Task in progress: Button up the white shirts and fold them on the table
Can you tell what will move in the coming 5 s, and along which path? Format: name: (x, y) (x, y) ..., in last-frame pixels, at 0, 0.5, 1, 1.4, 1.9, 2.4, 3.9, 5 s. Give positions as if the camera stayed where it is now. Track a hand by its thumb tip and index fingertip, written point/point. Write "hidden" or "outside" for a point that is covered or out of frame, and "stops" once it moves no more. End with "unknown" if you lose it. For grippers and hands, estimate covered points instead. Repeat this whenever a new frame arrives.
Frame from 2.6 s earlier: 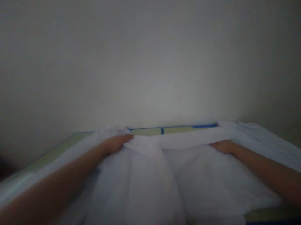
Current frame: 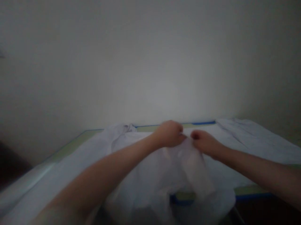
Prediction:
white shirt: (181, 166) (184, 158) (180, 161) (179, 161) (178, 161) (179, 161) (177, 160) (174, 154)
left hand: (185, 136)/(180, 136) (185, 130)/(178, 132) (145, 140)/(143, 138) (144, 135)/(139, 136) (144, 132)/(141, 131) (165, 141)/(164, 134) (144, 139)/(140, 132) (144, 134)/(146, 127)
right hand: (196, 144)/(193, 143) (220, 142)/(214, 142) (213, 127)/(211, 128) (216, 129)/(214, 125) (217, 127)/(213, 123) (175, 140)/(174, 133) (209, 135)/(209, 129) (201, 132)/(197, 127)

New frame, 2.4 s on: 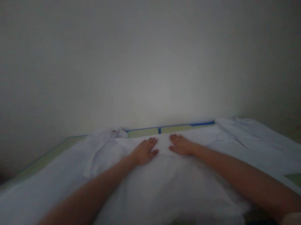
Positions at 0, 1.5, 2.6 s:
white shirt: (176, 175) (174, 171) (170, 165)
left hand: (158, 151)/(158, 141) (135, 149)/(130, 138) (133, 142)/(136, 133)
right hand: (170, 148)/(170, 138) (210, 139)/(209, 131) (201, 136)/(196, 130)

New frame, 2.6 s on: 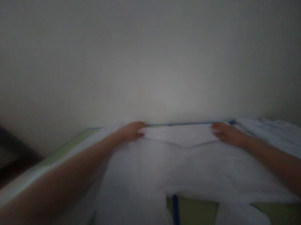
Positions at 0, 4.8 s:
left hand: (143, 135)/(147, 127) (106, 175)/(115, 155)
right hand: (217, 135)/(211, 128) (221, 162)/(211, 152)

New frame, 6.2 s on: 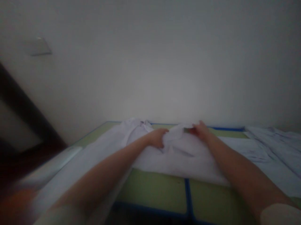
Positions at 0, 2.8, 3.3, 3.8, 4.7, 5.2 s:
white shirt: (188, 156) (195, 158) (196, 157) (199, 156) (192, 159) (194, 171)
left hand: (162, 146)/(168, 132) (128, 164)/(128, 163) (182, 142)/(176, 141) (185, 139)/(182, 140) (165, 172)/(162, 159) unknown

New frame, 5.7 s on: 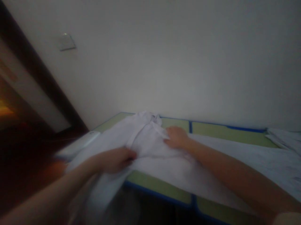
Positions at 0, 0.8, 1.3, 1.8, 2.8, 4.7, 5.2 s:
white shirt: (200, 169) (193, 170) (197, 158) (198, 161) (195, 162) (229, 170) (253, 157)
left hand: (130, 164)/(133, 166) (147, 129)/(149, 128) (137, 150)/(141, 149) (129, 170)/(136, 163) (132, 170)/(140, 155) (292, 152)/(291, 149) outside
right hand: (166, 140)/(169, 134) (166, 140)/(164, 138) (139, 165)/(143, 163) (166, 161)/(171, 161) (209, 147)/(206, 143) outside outside

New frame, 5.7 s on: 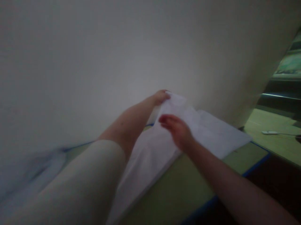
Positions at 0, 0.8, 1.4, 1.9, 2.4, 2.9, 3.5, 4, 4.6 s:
white shirt: (150, 153) (157, 150) (150, 156) (110, 193) (107, 195) (95, 211) outside outside outside
right hand: (167, 119)/(165, 114) (200, 122)/(198, 121) (188, 104)/(188, 95) outside outside outside outside outside outside

